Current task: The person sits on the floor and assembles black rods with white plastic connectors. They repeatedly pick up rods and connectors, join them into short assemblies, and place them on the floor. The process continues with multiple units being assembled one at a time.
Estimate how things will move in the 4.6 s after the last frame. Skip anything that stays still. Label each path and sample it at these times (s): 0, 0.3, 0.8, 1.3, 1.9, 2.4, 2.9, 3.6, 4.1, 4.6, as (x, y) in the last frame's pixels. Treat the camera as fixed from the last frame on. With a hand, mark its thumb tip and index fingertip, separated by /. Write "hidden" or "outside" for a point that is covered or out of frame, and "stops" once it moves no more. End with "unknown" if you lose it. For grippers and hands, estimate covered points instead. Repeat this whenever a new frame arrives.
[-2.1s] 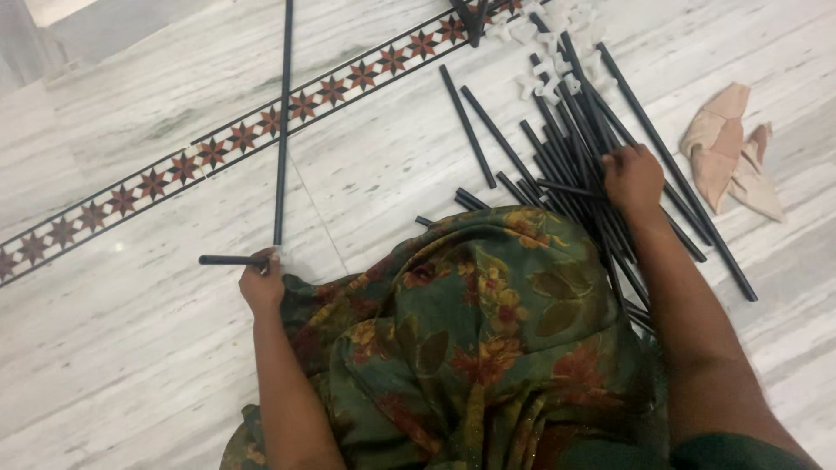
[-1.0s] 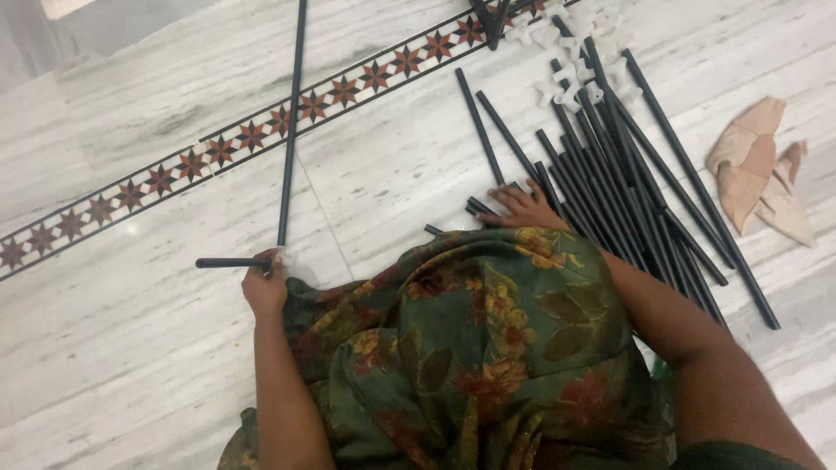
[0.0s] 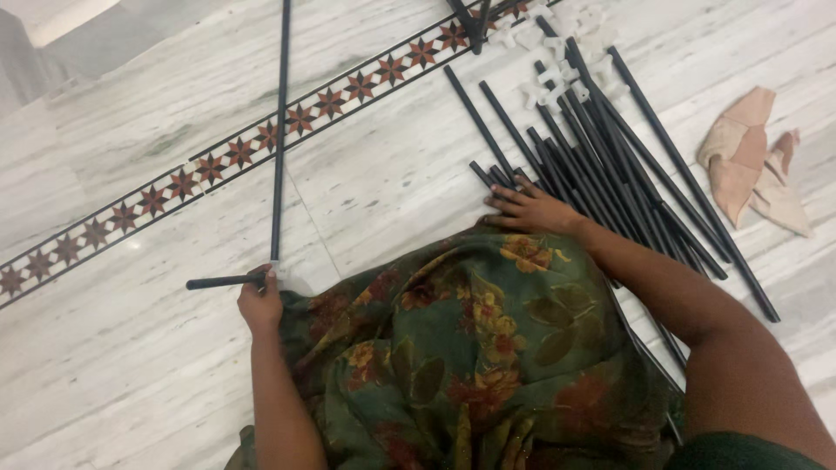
black rod assembly with white joint: (280, 170) (275, 170) (274, 173) (270, 175) (275, 178) (274, 175) (271, 175) (257, 169) (256, 178) (264, 174)
short black rod: (512, 133) (512, 133) (508, 130) (308, 252) (279, 287) (280, 283) (294, 282) (301, 290) (289, 307) (282, 301)
left hand: (270, 273)/(268, 268) (269, 275)/(266, 271) (261, 273)/(259, 271) (235, 259)/(229, 251) (238, 252)/(235, 243) (239, 247)/(242, 247) (245, 252)/(241, 250) (218, 261)/(206, 256) (208, 264)/(196, 265) (230, 261)/(185, 272)
right hand: (516, 234)/(482, 219) (527, 215)/(511, 187) (502, 142)/(518, 130) (366, 235)/(356, 219) (345, 274)/(333, 261) (344, 278)/(329, 260) (332, 277)/(331, 276) (347, 292)/(341, 271) (355, 216)/(342, 203) (266, 176)/(240, 164)

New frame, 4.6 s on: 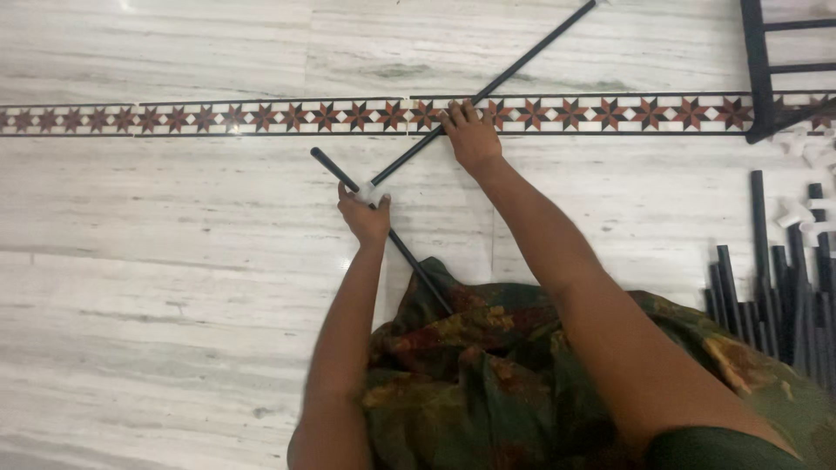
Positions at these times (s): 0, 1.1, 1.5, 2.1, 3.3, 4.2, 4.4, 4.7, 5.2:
black rod assembly with white joint: (447, 125) (468, 81) (499, 82) (499, 82) (499, 82) (499, 82) (514, 85) stops
short black rod: (411, 261) (362, 196) (395, 190) (395, 190) (395, 190) (395, 190) (401, 181) stops
white plastic connector: hidden hidden hidden hidden outside (430, 232) stops
left hand: (386, 196)/(343, 184) (381, 216)/(354, 192) (364, 205)/(337, 193) (426, 242)/(410, 229) (348, 246)/(337, 233) (412, 221)/(404, 209) (427, 220)/(423, 217) (430, 236)/(422, 214) (422, 231)/(418, 215)
right hand: (460, 135)/(445, 110) (630, 207)/(631, 180) (800, 304)/(818, 289) (799, 339)/(826, 338) (782, 223)/(812, 209) (440, 243)/(433, 226) (437, 240)/(432, 225) (436, 232)/(436, 224) (438, 239)/(443, 226)

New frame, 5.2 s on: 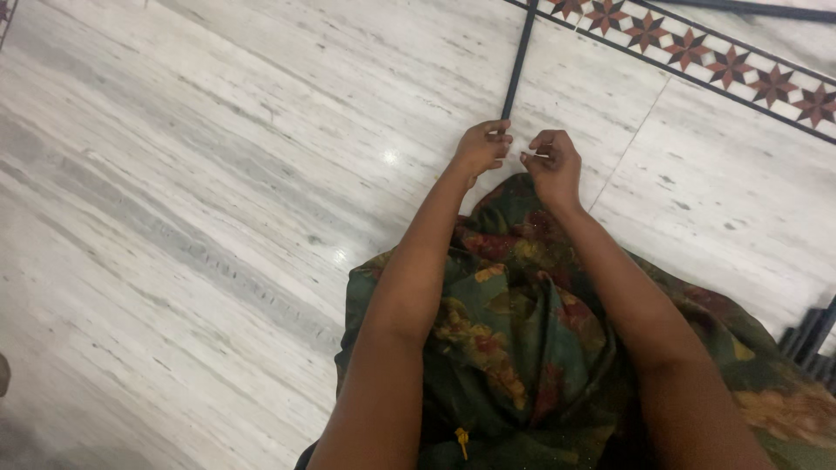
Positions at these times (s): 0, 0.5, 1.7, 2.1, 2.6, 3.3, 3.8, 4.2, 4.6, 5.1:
black rod assembly with white joint: (705, 4) (698, 4) (764, 6) (724, 6) (736, 3) outside outside outside outside outside
short black rod: (517, 68) (514, 71) (506, 73) (505, 80) (506, 79) (503, 81) (501, 81) (497, 80) (499, 79) (505, 82)
white plastic connector: (520, 149) (523, 144) (527, 154) (522, 151) (516, 161) (515, 162) (525, 164) (512, 157) (495, 164) (493, 165)
left hand: (506, 144)/(507, 127) (517, 130)/(517, 137) (506, 133)/(488, 112) (503, 131)/(489, 113) (501, 130)/(490, 111) (501, 128)/(490, 112) (501, 127)/(490, 112) (498, 126)/(487, 111) (500, 126)/(488, 113) (509, 128)/(494, 131)
right hand: (524, 156)/(535, 145) (531, 149)/(539, 142) (529, 160)/(533, 145) (527, 173)/(526, 130) (507, 182)/(521, 147) (528, 156)/(523, 141) (527, 168)/(527, 153) (509, 168)/(522, 147) (507, 176)/(501, 164) (495, 172)/(497, 164)

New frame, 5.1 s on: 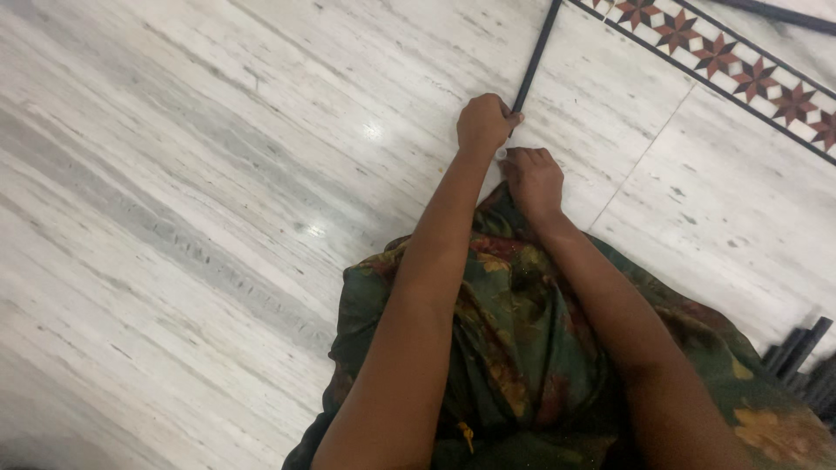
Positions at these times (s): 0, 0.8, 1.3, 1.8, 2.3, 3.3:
black rod assembly with white joint: (758, 8) (789, 13) (788, 11) (788, 18) (799, 32) (820, 59)
white plastic connector: (503, 155) (517, 154) (517, 154) (520, 146) (521, 144) (510, 151)
left hand: (523, 118)/(506, 118) (529, 115)/(513, 123) (530, 114)/(517, 121) (529, 118)/(519, 118) (530, 94)/(530, 114) (519, 112)/(511, 120)
right hand: (504, 164)/(507, 156) (520, 165)/(524, 153) (523, 167)/(524, 156) (520, 160)/(526, 149) (520, 158)/(527, 148) (508, 166)/(515, 154)

